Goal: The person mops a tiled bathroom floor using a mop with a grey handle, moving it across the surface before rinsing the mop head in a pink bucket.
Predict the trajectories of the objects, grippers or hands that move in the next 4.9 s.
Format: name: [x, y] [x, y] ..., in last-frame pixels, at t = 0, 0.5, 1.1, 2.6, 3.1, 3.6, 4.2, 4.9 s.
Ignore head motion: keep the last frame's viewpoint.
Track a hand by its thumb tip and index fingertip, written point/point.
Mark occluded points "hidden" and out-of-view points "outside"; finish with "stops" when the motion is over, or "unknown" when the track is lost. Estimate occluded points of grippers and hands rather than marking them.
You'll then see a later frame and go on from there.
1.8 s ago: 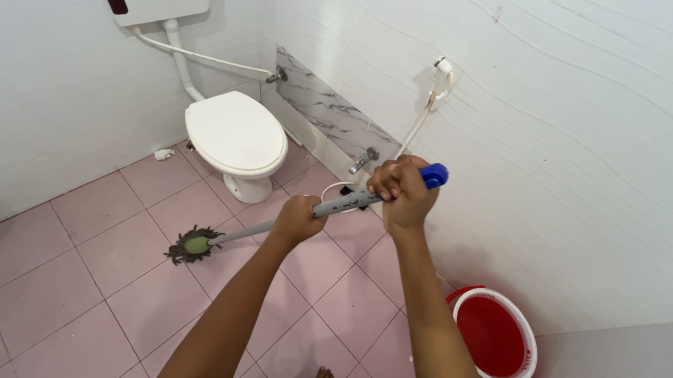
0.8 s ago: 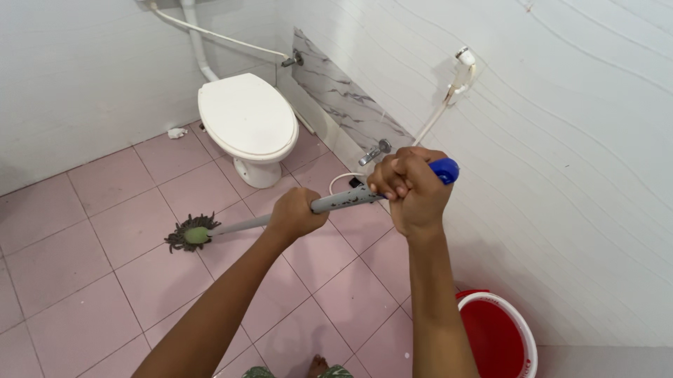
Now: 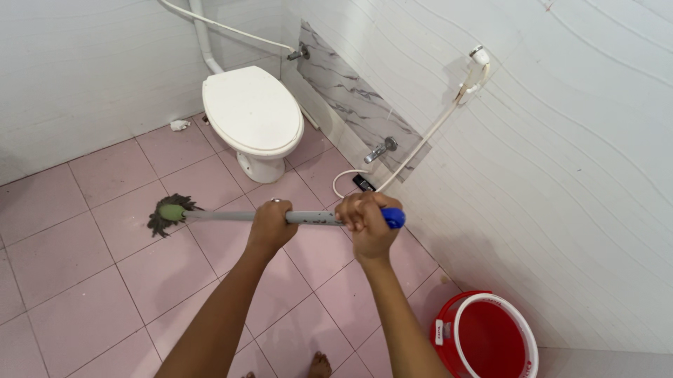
mop with grey handle: [293, 217] [303, 219] [299, 220] [320, 222] [246, 228] [289, 228] [287, 225] [317, 224]
left hand: [294, 220]/[289, 219] [305, 218]/[299, 220] [302, 217]/[296, 219] [322, 220]/[322, 218] [253, 228]/[249, 226] [290, 227]/[286, 230] [285, 224]/[281, 226] [313, 223]/[308, 227]
right hand: [362, 204]/[367, 226] [382, 188]/[388, 213] [382, 194]/[387, 217] [410, 197]/[413, 221] [287, 227]/[288, 248] [354, 210]/[360, 234] [346, 215]/[351, 238] [388, 202]/[399, 225]

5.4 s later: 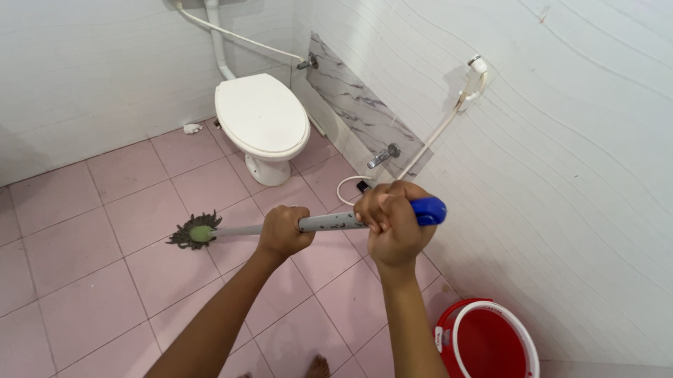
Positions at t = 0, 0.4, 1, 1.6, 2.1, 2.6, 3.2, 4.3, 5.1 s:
mop with grey handle: [306, 225] [274, 232] [241, 241] [259, 240] [256, 218] [245, 217] [236, 246] [237, 237] [224, 251]
left hand: [310, 223]/[300, 230] [282, 234]/[280, 232] [259, 235]/[240, 241] [271, 247]/[263, 249] [264, 223]/[257, 218] [259, 220]/[248, 216] [249, 250]/[240, 253] [255, 245]/[245, 247] [234, 249]/[226, 243]
right hand: [388, 195]/[397, 223] [343, 215]/[342, 237] [286, 232]/[281, 255] [311, 208]/[320, 243] [314, 204]/[308, 228] [301, 191]/[297, 219] [299, 222]/[296, 249] [277, 212]/[281, 239] [249, 248]/[253, 273]

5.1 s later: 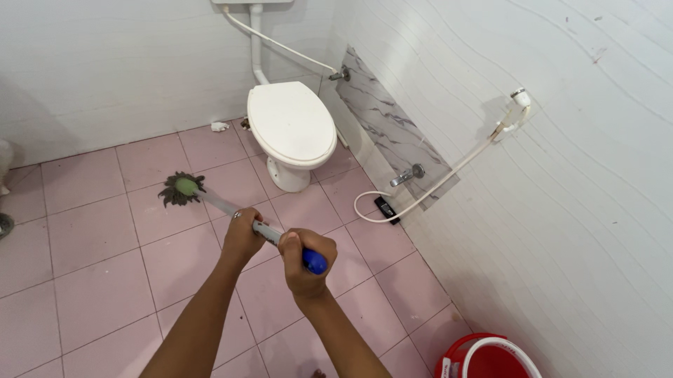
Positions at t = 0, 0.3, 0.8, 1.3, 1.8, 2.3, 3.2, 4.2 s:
mop with grey handle: [260, 228] [272, 209] [276, 200] [259, 207] [265, 223] [262, 272] outside outside
left hand: [266, 225]/[259, 218] [284, 207]/[273, 207] [283, 201]/[276, 196] [265, 209]/[260, 205] [271, 226]/[264, 221] [270, 260]/[262, 258] [292, 329]/[289, 327] outside
right hand: [291, 231]/[293, 257] [310, 197]/[308, 223] [321, 180]/[320, 211] [289, 207]/[282, 229] [331, 235]/[323, 259] [369, 304]/[359, 338] outside outside

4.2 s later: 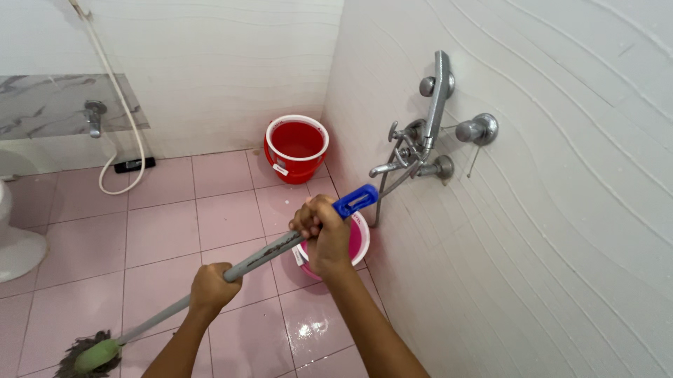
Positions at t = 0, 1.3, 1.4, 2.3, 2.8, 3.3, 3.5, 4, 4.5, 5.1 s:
mop with grey handle: [233, 273] [306, 258] [307, 257] [329, 257] [376, 279] [365, 285] [362, 287] [366, 295] [389, 278] [368, 232]
left hand: [237, 274]/[232, 283] [305, 266]/[300, 270] [304, 265]/[300, 269] [330, 258]/[320, 267] [377, 284]/[368, 285] [370, 289]/[360, 290] [369, 292]/[361, 292] [369, 297]/[358, 295] [389, 280]/[375, 275] [373, 230]/[354, 229]
right hand: [312, 202]/[322, 221] [389, 175]/[399, 196] [388, 172]/[398, 193] [408, 133]/[423, 163] [496, 166]/[498, 196] [496, 197]/[489, 230] [482, 207]/[480, 245] [488, 219]/[494, 257] [577, 188]/[581, 233] [582, 73]/[585, 133]

